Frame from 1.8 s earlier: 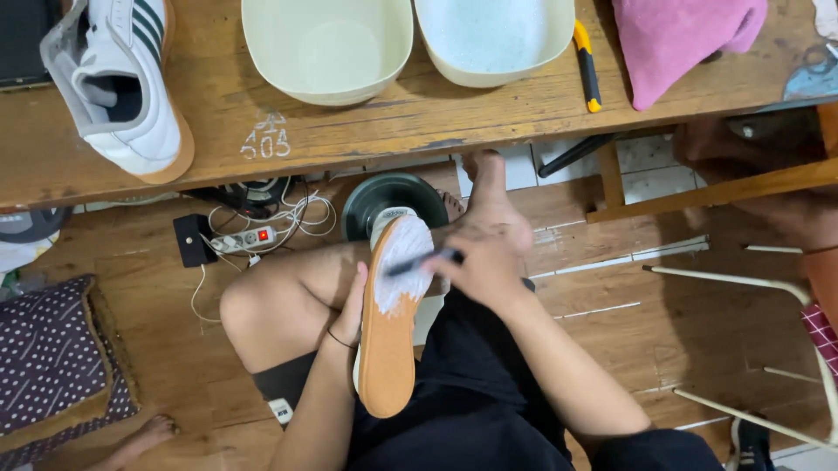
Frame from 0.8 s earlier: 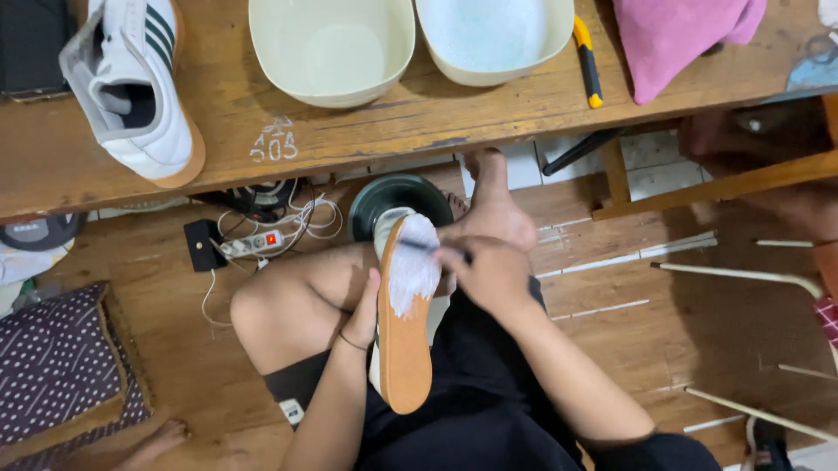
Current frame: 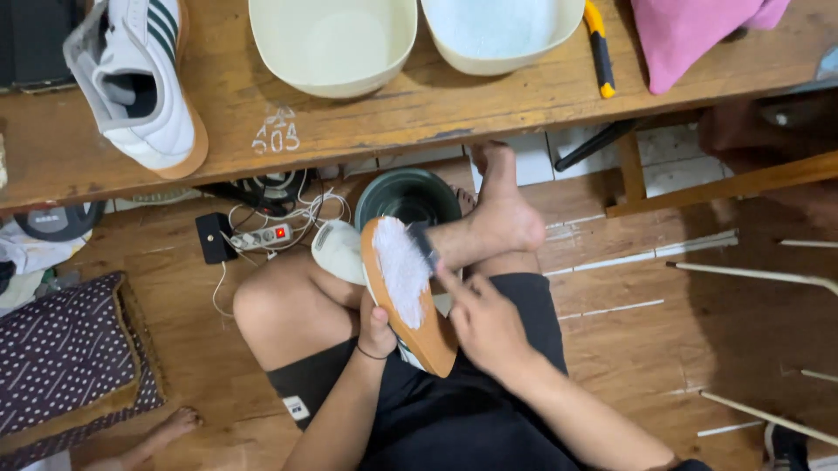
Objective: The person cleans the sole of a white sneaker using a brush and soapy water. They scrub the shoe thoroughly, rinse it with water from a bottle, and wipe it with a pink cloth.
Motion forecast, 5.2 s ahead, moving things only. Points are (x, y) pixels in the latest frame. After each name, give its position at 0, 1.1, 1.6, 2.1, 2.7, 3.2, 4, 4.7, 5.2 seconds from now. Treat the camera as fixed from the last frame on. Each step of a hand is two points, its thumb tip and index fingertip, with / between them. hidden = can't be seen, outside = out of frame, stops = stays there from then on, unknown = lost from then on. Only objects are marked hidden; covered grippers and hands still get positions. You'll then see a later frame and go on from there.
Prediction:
black scrubbing brush: (431, 256) (402, 261) (400, 263) (407, 261) (412, 251) (400, 280) (430, 222) (427, 263) (425, 298)
left hand: (377, 309)/(393, 258) (379, 311)/(400, 259) (371, 309)/(403, 260) (361, 299)/(393, 257) (347, 265)/(406, 257) (355, 247)/(418, 270) (353, 242)/(420, 271) (365, 250)/(414, 261) (367, 235)/(411, 239)
right hand: (456, 305)/(435, 274) (437, 302)/(403, 277) (431, 306)/(407, 297) (439, 301)/(411, 273) (444, 279)/(416, 264) (438, 294)/(409, 288) (461, 243)/(440, 228) (461, 276)/(436, 267) (459, 295)/(429, 299)

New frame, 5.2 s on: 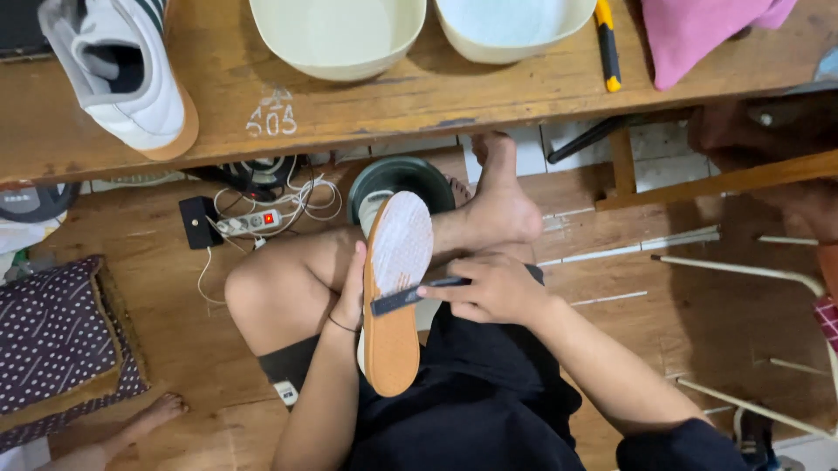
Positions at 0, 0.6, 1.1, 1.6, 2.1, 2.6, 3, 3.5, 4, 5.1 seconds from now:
black scrubbing brush: (416, 294) (413, 296) (403, 311) (409, 313) (411, 279) (410, 255) (398, 270) (395, 257) (399, 257) (399, 273)
left hand: (358, 228)/(402, 233) (344, 237)/(394, 229) (351, 279)/(373, 255) (352, 300)/(371, 250) (366, 305)/(387, 250) (370, 301)/(385, 256) (368, 299)/(390, 260) (373, 296)/(399, 258) (372, 294)/(399, 261) (353, 258)/(398, 235)
right hand: (451, 292)/(421, 296) (446, 302)/(415, 296) (434, 330)/(409, 317) (434, 343)/(412, 325) (436, 319)/(412, 293) (433, 295)/(415, 275) (422, 303)/(406, 301) (424, 288)/(398, 270) (428, 292)/(406, 286) (439, 288)/(407, 280)

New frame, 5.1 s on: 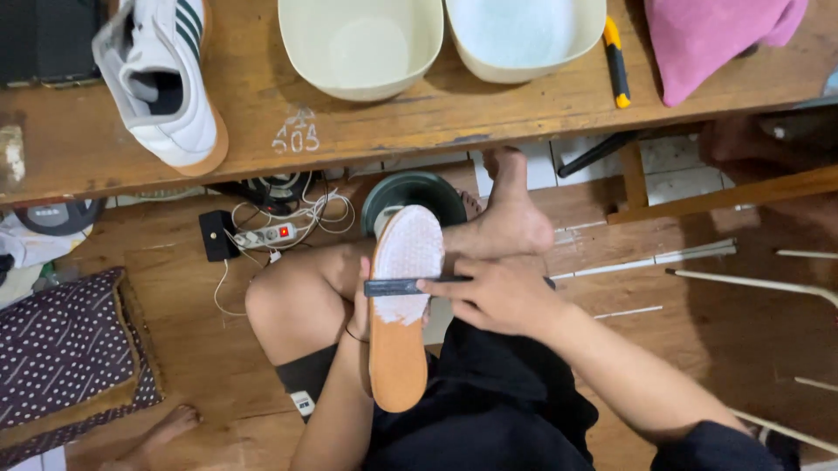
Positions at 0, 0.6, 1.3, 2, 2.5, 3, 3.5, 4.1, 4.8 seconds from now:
white sneaker with tan gum sole: (401, 307) (408, 306) (415, 316) (413, 314) (413, 318) (419, 317) (415, 316) stops
black scrubbing brush: (414, 285) (413, 289) (448, 246) (438, 292) (456, 252) (470, 240) (451, 281) (447, 260) (444, 264)
left hand: (369, 271)/(412, 248) (371, 241)/(423, 258) (380, 248)/(429, 263) (387, 246)/(428, 259) (381, 252)/(425, 258) (391, 260)/(414, 265) (385, 260)/(408, 264) (384, 250)/(426, 255) (385, 256)/(411, 260)
right hand: (453, 301)/(422, 293) (449, 284)/(429, 275) (463, 251)/(464, 247) (467, 300)/(442, 296) (479, 273)/(455, 257) (493, 265)/(473, 254) (476, 294)/(462, 286) (471, 278)/(453, 262) (468, 283)/(450, 272)

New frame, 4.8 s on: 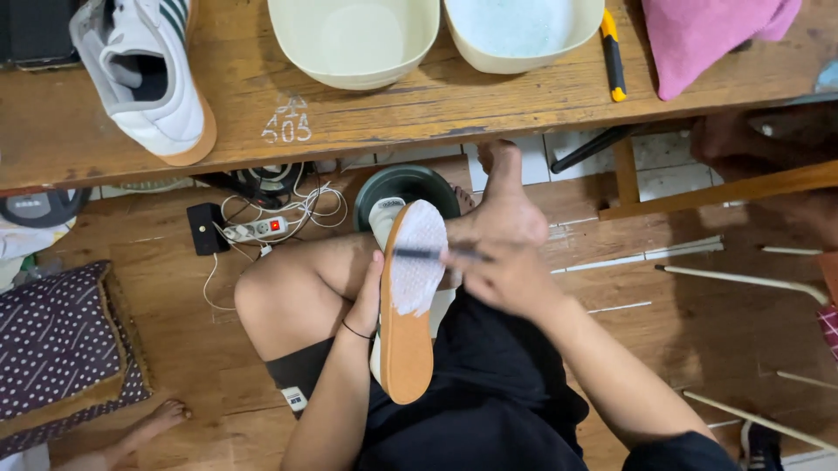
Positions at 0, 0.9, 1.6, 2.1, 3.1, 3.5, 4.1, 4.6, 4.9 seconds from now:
white sneaker with tan gum sole: (409, 301) (411, 300) (408, 301) (416, 297) (404, 299) (399, 288) (393, 295) (402, 296) (402, 298)
black scrubbing brush: (437, 255) (441, 240) (424, 272) (436, 273) (433, 258) (416, 294) (411, 296) (417, 281) (426, 261)
left hand: (378, 246)/(403, 250) (379, 249)/(405, 249) (385, 247)/(406, 246) (388, 250)/(404, 245) (363, 265)/(394, 260) (359, 294)/(383, 260) (354, 313)/(376, 258) (354, 308)/(383, 257) (348, 308)/(381, 261)
right hand: (462, 275)/(443, 263) (460, 264)/(441, 243) (454, 281)/(430, 273) (461, 282)/(439, 275) (454, 283)/(444, 286) (438, 320)/(420, 304) (433, 319)/(423, 322) (442, 312)/(423, 292) (451, 295)/(435, 285)

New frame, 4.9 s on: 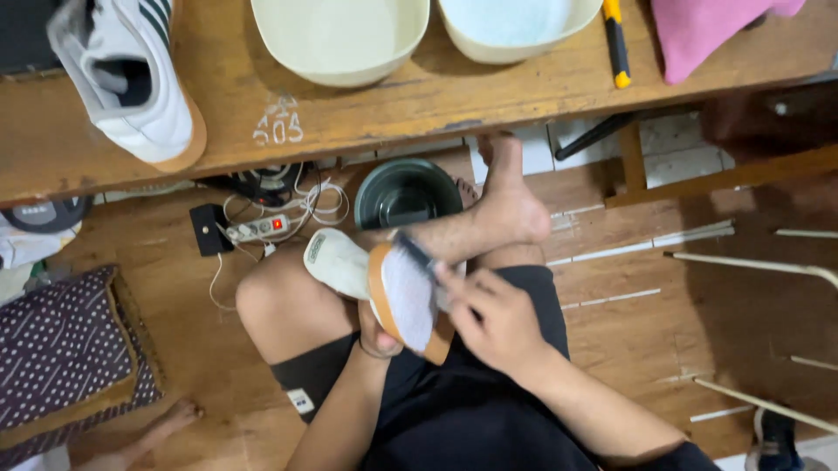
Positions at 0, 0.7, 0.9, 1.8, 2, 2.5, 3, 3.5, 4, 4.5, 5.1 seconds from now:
black scrubbing brush: (427, 263) (415, 276) (409, 269) (419, 255) (418, 282) (453, 229) (452, 274) (443, 298) (460, 244) (443, 258) (430, 271)
left hand: (351, 311)/(383, 262) (353, 301)/(391, 258) (349, 300)/(390, 260) (347, 294)/(394, 262) (358, 249)/(423, 263) (368, 243)/(432, 265) (382, 240)/(436, 266) (374, 235)/(431, 250) (371, 254)/(424, 249) (354, 286)/(392, 255) (369, 318)/(392, 266)
right hand: (454, 297)/(436, 287) (444, 305)/(427, 293) (444, 294)/(422, 275) (452, 272)/(429, 259) (452, 295)/(428, 286) (482, 253)/(461, 240) (486, 291)/(465, 278) (478, 308)/(453, 301) (489, 277)/(471, 258) (468, 295)/(452, 278) (452, 312)/(435, 292)

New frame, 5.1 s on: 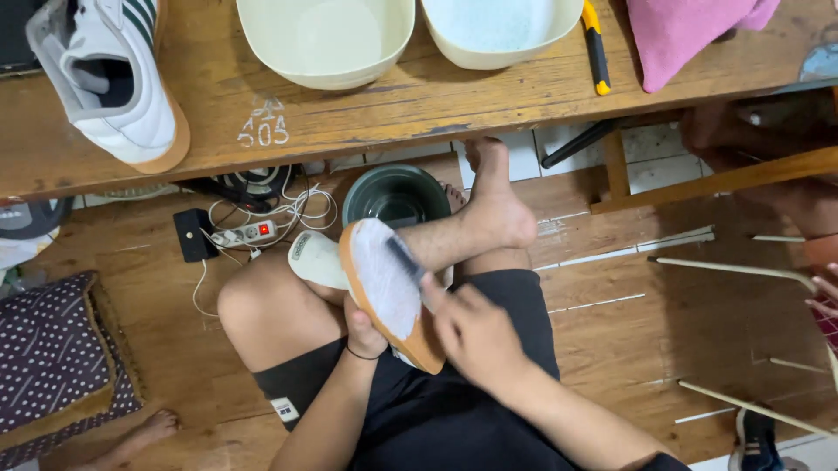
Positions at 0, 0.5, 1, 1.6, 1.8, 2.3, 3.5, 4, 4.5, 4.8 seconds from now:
white sneaker with tan gum sole: (389, 296) (398, 297) (398, 294) (394, 279) (397, 281) (393, 302) (352, 291) (358, 289) stops
black scrubbing brush: (416, 270) (409, 248) (415, 240) (400, 275) (422, 251) (431, 266) (409, 216) (405, 212) (379, 269) (382, 262)
left hand: (355, 317)/(378, 265) (376, 319)/(399, 277) (373, 321)/(396, 264) (355, 286)/(386, 247) (358, 283)/(386, 246) (352, 247)/(392, 242) (346, 221)/(357, 229) (336, 220)/(357, 233) (368, 216)/(371, 222) (354, 226)/(355, 226)
right hand: (438, 311)/(421, 290) (435, 286)/(425, 281) (438, 278)/(434, 280) (431, 318)/(409, 289) (441, 291)/(434, 293) (465, 291)/(445, 270) (427, 221)/(419, 213) (418, 225)/(419, 215) (396, 273)/(400, 264) (398, 265)/(405, 255)

